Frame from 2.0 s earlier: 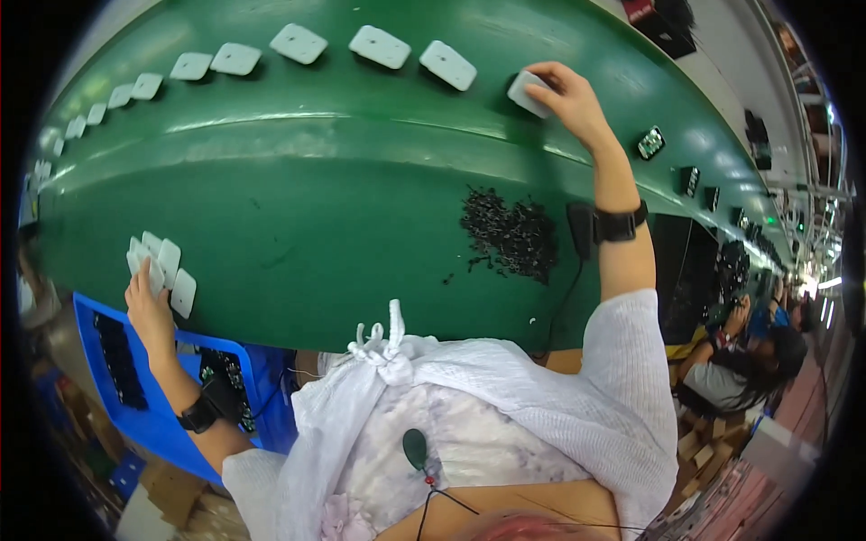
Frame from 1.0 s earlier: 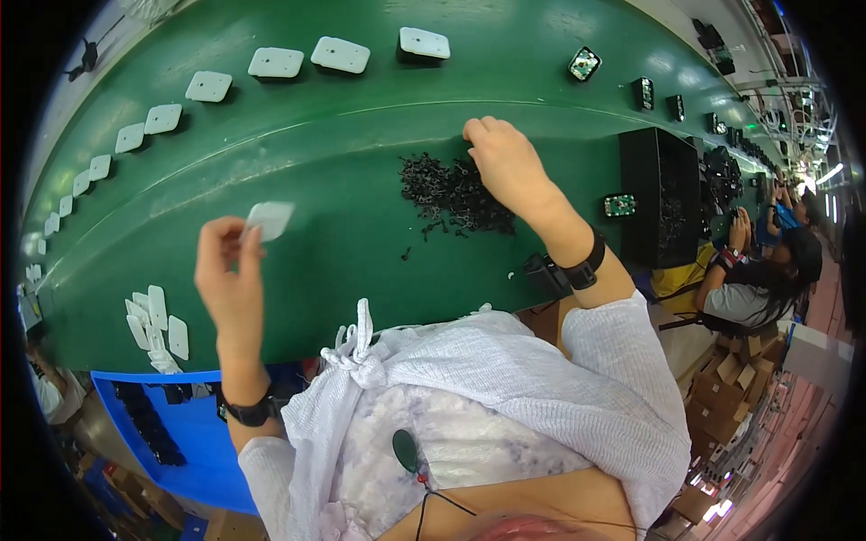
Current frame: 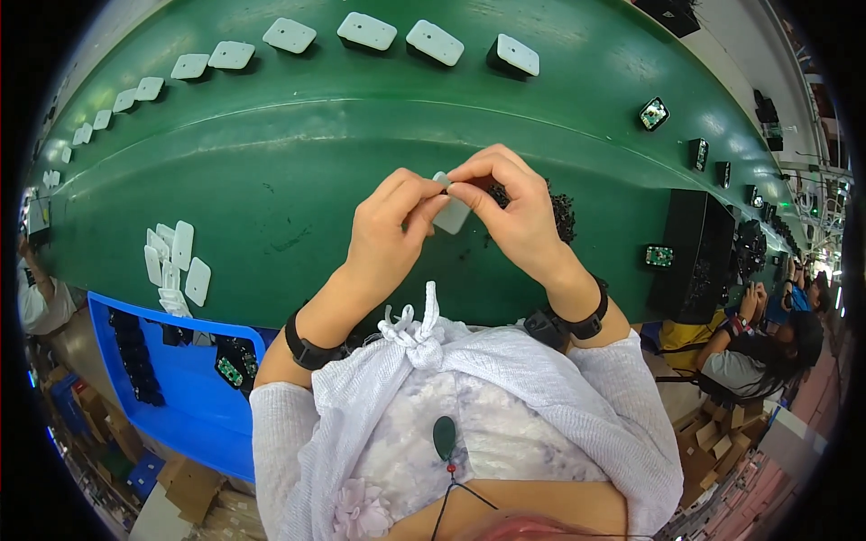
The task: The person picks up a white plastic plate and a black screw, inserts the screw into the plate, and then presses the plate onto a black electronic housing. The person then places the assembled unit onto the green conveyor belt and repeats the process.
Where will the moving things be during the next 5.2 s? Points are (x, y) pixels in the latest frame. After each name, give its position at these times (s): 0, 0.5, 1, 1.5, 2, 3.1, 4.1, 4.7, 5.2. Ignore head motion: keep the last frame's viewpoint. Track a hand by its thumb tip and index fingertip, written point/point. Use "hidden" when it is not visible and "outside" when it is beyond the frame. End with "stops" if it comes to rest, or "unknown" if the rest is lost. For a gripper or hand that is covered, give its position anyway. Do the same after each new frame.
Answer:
white plastic plate: (449, 204) (437, 177) (423, 172) (429, 190) (363, 191) (382, 164) hidden (406, 162) (516, 107)
black electronic housing: (658, 256) (658, 256) (658, 256) (658, 256) (658, 256) (644, 194) (387, 169) (405, 133) (508, 81)
small black screw: (445, 189) (430, 180) (419, 183) (383, 183) (354, 185) (380, 165) hidden hidden hidden
left hand: (439, 201)/(441, 194) (421, 189)/(424, 179) (415, 191)/(409, 188) (412, 198)/(411, 194) (338, 166)/(347, 160) (354, 185)/(364, 142) (352, 201)/(375, 161) (390, 180)/(395, 168) (280, 187)/(267, 170)
right hand: (458, 187)/(458, 171) (446, 184)/(455, 181) (428, 185)/(434, 184) (431, 202)/(448, 182) (539, 207)/(537, 178) (644, 204)/(654, 189) (414, 183)/(393, 161) (418, 160)/(409, 119) (529, 98)/(529, 68)

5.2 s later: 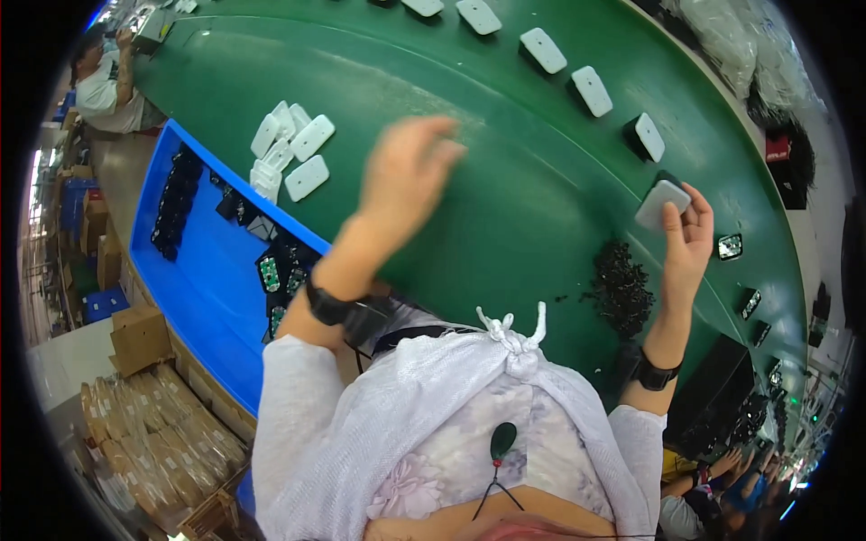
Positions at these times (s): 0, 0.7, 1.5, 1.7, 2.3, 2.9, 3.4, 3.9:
white plastic plate: (662, 206) (681, 169) stops
white plastic plate: hidden (272, 125) (539, 227) (546, 240) (594, 214) (585, 205) (574, 218) (574, 216)
small black screw: hidden hidden hidden hidden (605, 232) (589, 223) (575, 232) (566, 224)
left hand: (451, 150)/(446, 129) (271, 131)/(265, 120) (521, 219)/(541, 206) (530, 228)/(552, 220) (584, 232)/(594, 220) (571, 226)/(583, 215) (554, 234)/(568, 223) (554, 224)/(559, 219)
right hand: (672, 204)/(680, 181) (670, 160)/(668, 152) (618, 261)/(624, 259) (623, 262)/(628, 260) (612, 238)/(611, 232) (596, 226)/(599, 223) (586, 237)/(593, 236) (576, 231)/(584, 234)

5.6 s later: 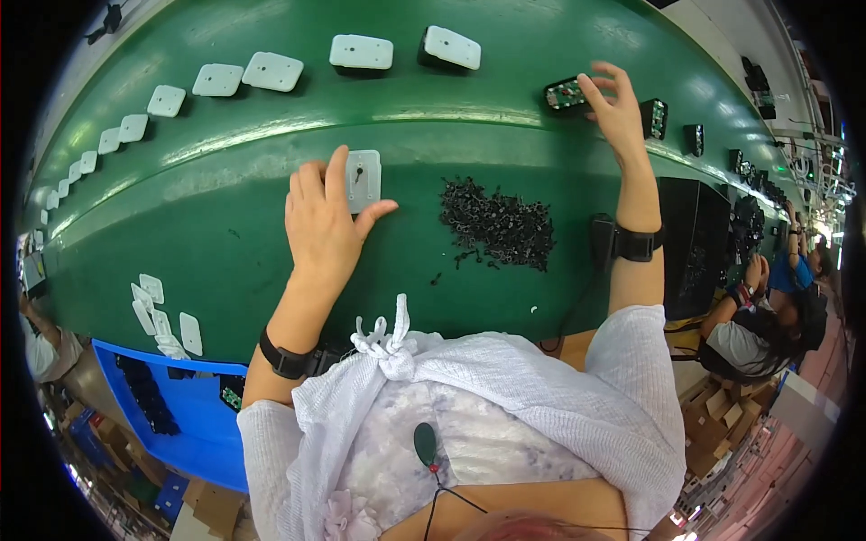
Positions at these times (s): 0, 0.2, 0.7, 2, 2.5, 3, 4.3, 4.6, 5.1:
white plastic plate: (452, 47) (452, 47) (452, 47) (452, 47) (452, 47) (452, 47) (360, 210) (376, 194) (366, 108)
black electronic housing: (444, 62) (444, 62) (444, 62) (444, 62) (444, 62) (444, 62) (351, 171) (373, 158) (389, 87)
white plastic plate: (360, 181) (363, 174) (374, 190) (375, 181) (489, 82) (510, 56) (476, 52) stops
black electronic housing: (567, 93) (556, 91) (566, 128) (365, 153) (481, 56) (492, 59) (463, 64) stops
small black screw: (359, 174) (361, 168) (386, 181) hidden hidden hidden hidden hidden hidden
left hand: (375, 190)/(345, 147) (368, 202)/(344, 152) (364, 203)/(365, 157) (372, 193)/(365, 175) (382, 186)/(383, 162) (370, 185)/(377, 167) (351, 217)/(315, 177) (356, 209)/(329, 168) (346, 147)/(323, 110)
right hand: (579, 72)/(587, 64) (561, 65)/(564, 64) (566, 143)/(579, 107) (391, 183)/(380, 136) (491, 75)/(499, 52) (501, 44)/(498, 22) (377, 189)/(365, 148) (369, 195)/(368, 152) (377, 97)/(366, 77)

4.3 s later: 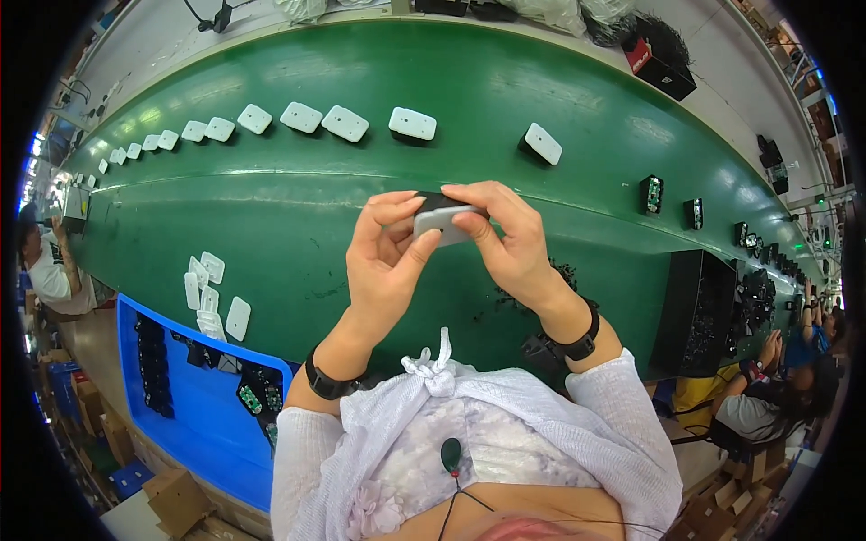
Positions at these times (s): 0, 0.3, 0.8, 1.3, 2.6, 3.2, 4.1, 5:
white plastic plate: (448, 225) (455, 221) (448, 168) (468, 125) (433, 120) stops
black electronic housing: (441, 203) (453, 201) (458, 159) (461, 138) (429, 134) stops
white plastic plate: hidden hidden hidden hidden (420, 246) (400, 254) (423, 242) (428, 237)
left hand: (434, 235)/(416, 201) (435, 234)/(421, 201) (431, 193)/(416, 163) (229, 260)/(220, 253) (410, 243)/(406, 233) (402, 258)/(398, 239) (415, 251)/(414, 234) (416, 255)/(421, 244)
right hand: (457, 218)/(451, 191) (448, 224)/(449, 198) (457, 163)/(449, 146) (475, 117)/(483, 114) (489, 242)/(497, 236) (488, 237)/(491, 233) (443, 253)/(446, 248) (433, 251)/(440, 247)

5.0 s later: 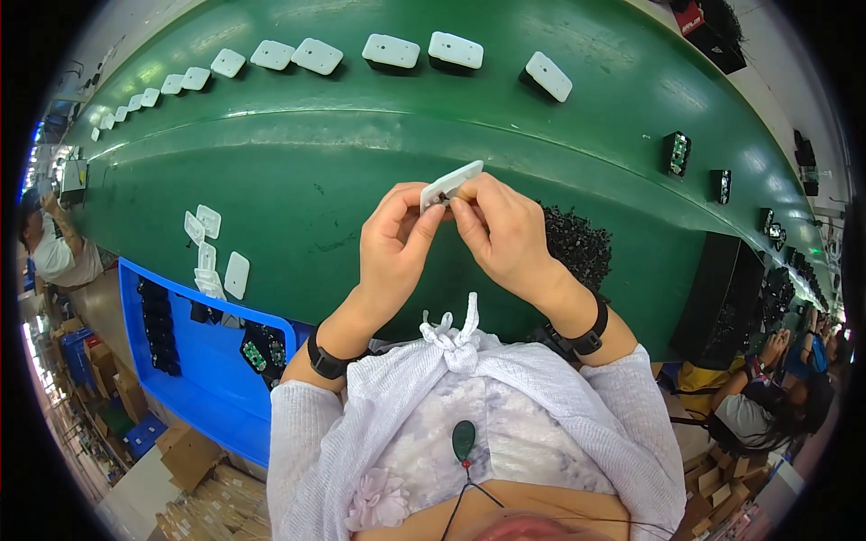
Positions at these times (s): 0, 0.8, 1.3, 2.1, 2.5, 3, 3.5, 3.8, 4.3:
white plastic plate: (451, 185) (457, 198) (478, 215) (430, 163) (463, 163) hidden hidden hidden (485, 178)
black electronic housing: (677, 153) (677, 153) (677, 153) (672, 165) (625, 175) (456, 168) (462, 164) (468, 152) (492, 146)
small black screw: (445, 197) (450, 208) (462, 215) (426, 159) (466, 163) hidden hidden hidden hidden
left hand: (435, 206)/(442, 193) (440, 208)/(445, 205) (454, 218)/(466, 205) (419, 171)/(407, 124) (427, 176)/(447, 140) (415, 179)/(442, 150) (423, 192)/(446, 156) (446, 174)/(443, 136) (473, 190)/(477, 180)
right hand: (456, 202)/(464, 198) (464, 219)/(475, 187) (475, 221)/(491, 214) (654, 161)/(668, 144) (621, 194)/(633, 167) (477, 178)/(458, 148) (486, 181)/(459, 153) (482, 156)/(464, 128) (485, 175)/(485, 132)

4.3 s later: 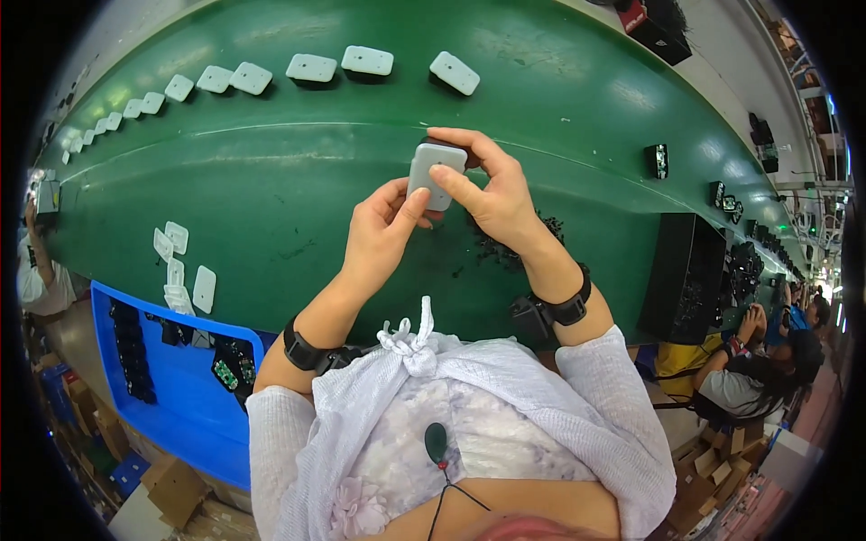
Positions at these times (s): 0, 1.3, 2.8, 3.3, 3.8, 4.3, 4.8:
white plastic plate: (437, 176) (404, 192) (400, 187) (405, 192) stops
black electronic housing: (441, 143) (465, 146) (497, 145) stops
small black screw: hidden (413, 192) (406, 215) (414, 192) stops
left hand: (427, 189)/(431, 181) (401, 210)/(401, 153) (398, 205)/(397, 218) (381, 195)/(379, 171) (386, 206)/(385, 177) stops
right hand: (436, 172)/(435, 134) (475, 160)/(474, 128) (417, 218)/(416, 208) (428, 193)/(430, 189) (423, 197)/(427, 192) (429, 198)/(423, 192) (494, 146)/(497, 119)

